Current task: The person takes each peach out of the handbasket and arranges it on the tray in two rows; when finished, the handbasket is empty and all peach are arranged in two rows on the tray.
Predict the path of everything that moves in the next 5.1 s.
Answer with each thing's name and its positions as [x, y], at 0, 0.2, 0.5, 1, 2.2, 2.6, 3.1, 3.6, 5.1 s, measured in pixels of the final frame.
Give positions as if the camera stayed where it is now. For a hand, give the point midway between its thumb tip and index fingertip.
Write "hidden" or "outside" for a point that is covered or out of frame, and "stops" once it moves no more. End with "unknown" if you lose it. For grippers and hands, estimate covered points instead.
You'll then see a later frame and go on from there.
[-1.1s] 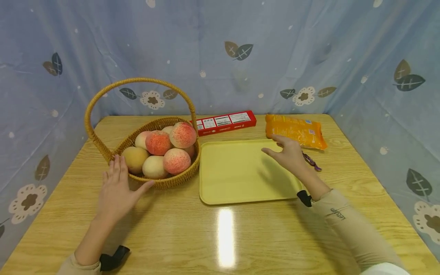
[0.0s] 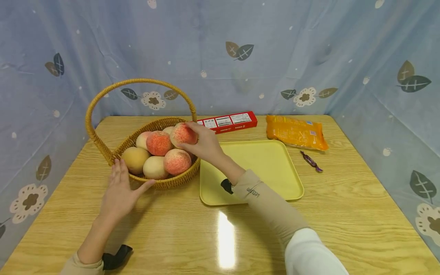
pink and cream peach: [184, 135] [181, 134] [180, 134] [181, 133] [220, 122] [221, 135] [214, 140] [211, 143] [208, 147]
right hand: [182, 133] [177, 132] [179, 133] [180, 132] [223, 121] [222, 132] [214, 138] [209, 144] [197, 136]

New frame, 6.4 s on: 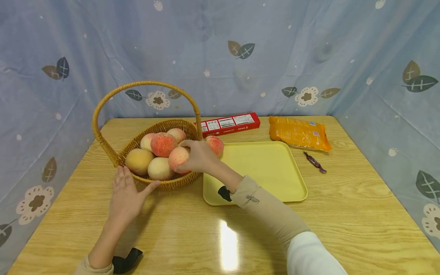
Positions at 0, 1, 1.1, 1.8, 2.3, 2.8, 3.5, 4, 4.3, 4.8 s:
speckled pink peach: [181, 160] [206, 141] [209, 140] [226, 139] [232, 139] [236, 140] [235, 144] stops
right hand: [177, 158] [206, 137] [209, 136] [227, 134] [235, 134] [238, 135] [234, 140] [236, 140] [236, 139] [237, 135]

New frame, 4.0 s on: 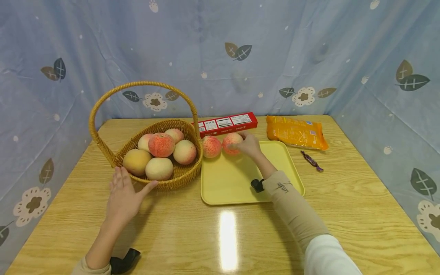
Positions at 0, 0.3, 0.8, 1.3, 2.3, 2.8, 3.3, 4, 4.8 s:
deep red peach: [162, 145] [162, 145] [162, 145] [162, 145] [162, 145] [162, 145] [162, 145] [161, 146] [174, 141]
right hand: [233, 140] [234, 139] [235, 134] [239, 141] [230, 138] [204, 141] [177, 138] [161, 144] [176, 139]

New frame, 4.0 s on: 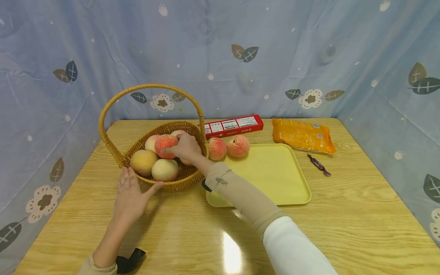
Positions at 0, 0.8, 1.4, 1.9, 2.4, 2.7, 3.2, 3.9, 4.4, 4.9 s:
deep red peach: [167, 147] [180, 142] [215, 150] [245, 147] [263, 145] [265, 147] [263, 147] stops
right hand: [168, 145] [182, 141] [219, 147] [248, 146] [266, 143] [269, 144] [266, 144] [264, 142] stops

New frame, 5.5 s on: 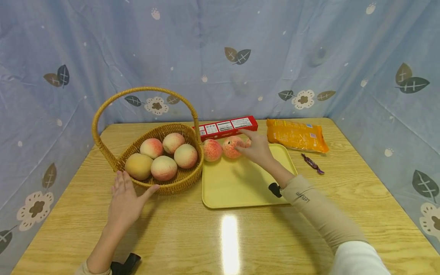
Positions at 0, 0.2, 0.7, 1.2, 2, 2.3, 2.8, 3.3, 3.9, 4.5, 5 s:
pale cream peach: [186, 156] [186, 156] [186, 156] [183, 157] [182, 151] [184, 149] [191, 149] [205, 148] [232, 143] [258, 137] [272, 135]
right hand: [237, 138] [223, 143] [187, 154] [183, 156] [181, 148] [184, 146] [191, 147] [207, 147] [234, 142] [261, 136] [276, 133]

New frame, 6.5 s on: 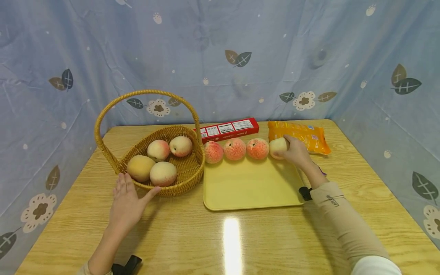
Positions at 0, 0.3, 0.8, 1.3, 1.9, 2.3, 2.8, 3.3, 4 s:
right hand: [281, 144] [283, 143] [275, 138] [249, 149] [219, 147] [192, 157] [170, 166] [162, 170] [160, 176]

